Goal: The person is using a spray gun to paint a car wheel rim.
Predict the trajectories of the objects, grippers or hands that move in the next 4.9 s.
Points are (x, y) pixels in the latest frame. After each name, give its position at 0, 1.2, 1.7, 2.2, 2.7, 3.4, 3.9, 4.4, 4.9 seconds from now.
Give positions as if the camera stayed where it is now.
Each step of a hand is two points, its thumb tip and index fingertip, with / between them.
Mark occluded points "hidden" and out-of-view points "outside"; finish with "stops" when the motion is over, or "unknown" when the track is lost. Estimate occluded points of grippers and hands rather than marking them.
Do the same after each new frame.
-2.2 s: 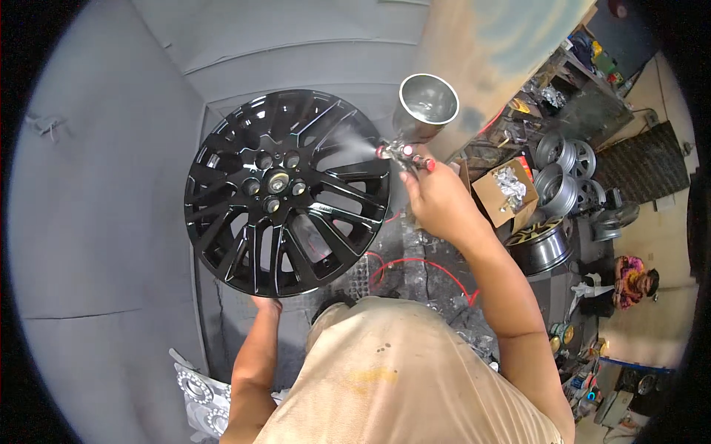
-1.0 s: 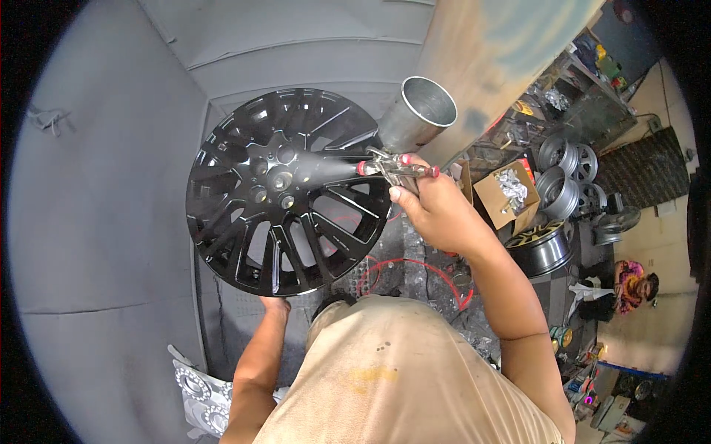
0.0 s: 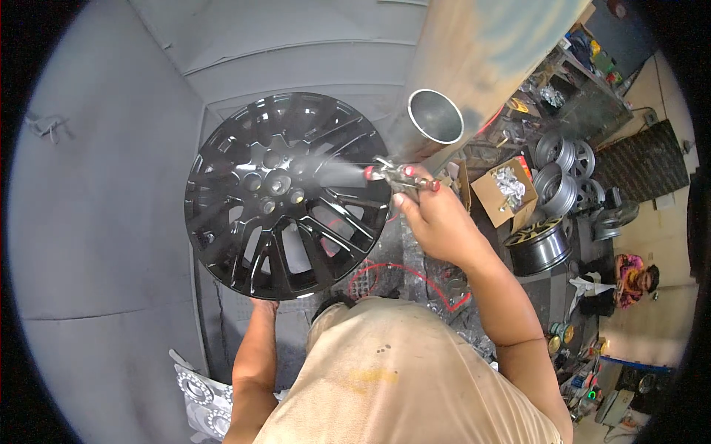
glossy black wheel rim: (288, 195) (275, 192) (272, 195) (270, 197) (282, 196) stops
spray gun with metal cup: (410, 154) (481, 249) (482, 223) (399, 233) (448, 216) (435, 208) (425, 255) (411, 198) (419, 240)
left hand: (249, 268)/(260, 256) (322, 272)/(332, 269) (297, 283)/(305, 282) (284, 286)/(286, 285) (303, 285)/(305, 283) (329, 282)/(331, 280) (305, 284)/(306, 281) (333, 273)/(334, 271) (299, 285)/(304, 284)
right hand: (398, 202)/(397, 183) (475, 274)/(473, 267) (482, 261)/(472, 240) (418, 271)/(405, 249) (450, 266)/(441, 253) (435, 253)/(426, 229) (444, 296)/(429, 280) (422, 245)/(412, 224) (436, 288)/(420, 273)

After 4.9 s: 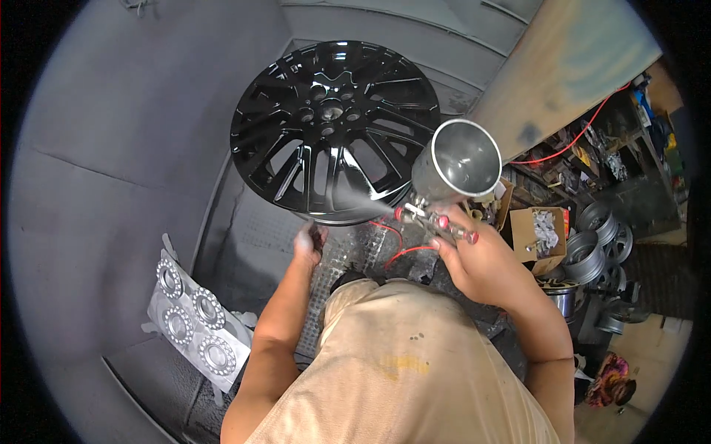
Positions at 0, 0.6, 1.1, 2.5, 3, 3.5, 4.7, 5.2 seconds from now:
glossy black wheel rim: (334, 131) (336, 130) (331, 130) (333, 130) (331, 131) (330, 130) (329, 132) (321, 136)
spray gun with metal cup: (440, 193) (447, 185) (451, 147) (451, 176) (445, 181) (449, 140) (424, 201) (396, 155)
left hand: (311, 221)/(316, 221) (329, 222)/(335, 221) (338, 228)/(342, 229) (323, 222)/(324, 220) (340, 229)/(343, 228) (315, 221)/(321, 219) (325, 228)/(327, 228) (340, 227)/(347, 230)
right hand: (438, 250)/(429, 227) (447, 238)/(443, 211) (444, 197)/(440, 171) (447, 229)/(443, 201) (446, 237)/(442, 214) (444, 191)/(438, 166) (426, 258)/(423, 234) (410, 226)/(403, 197)

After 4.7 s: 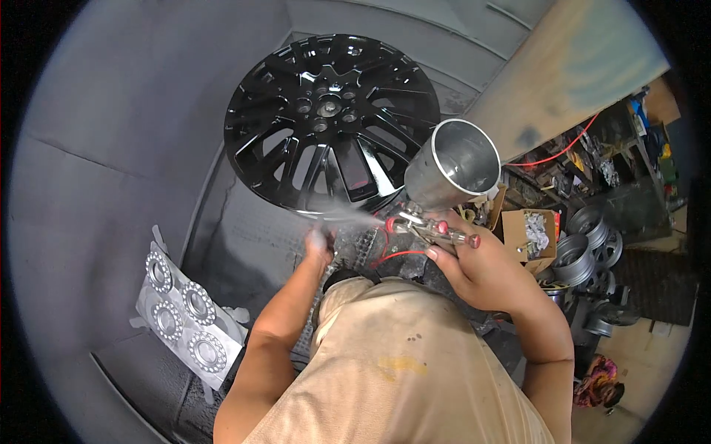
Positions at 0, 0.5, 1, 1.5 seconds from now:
glossy black wheel rim: (331, 125) (324, 128) (344, 126) (316, 119)
spray gun with metal cup: (435, 196) (410, 149) (448, 149) (380, 173)
left hand: (322, 221)/(324, 222) (337, 221)/(344, 224) (306, 211)/(306, 216) (301, 215)/(314, 214)
right hand: (435, 252)/(432, 229) (420, 220)/(414, 192) (440, 219)/(443, 193) (388, 254)/(377, 239)

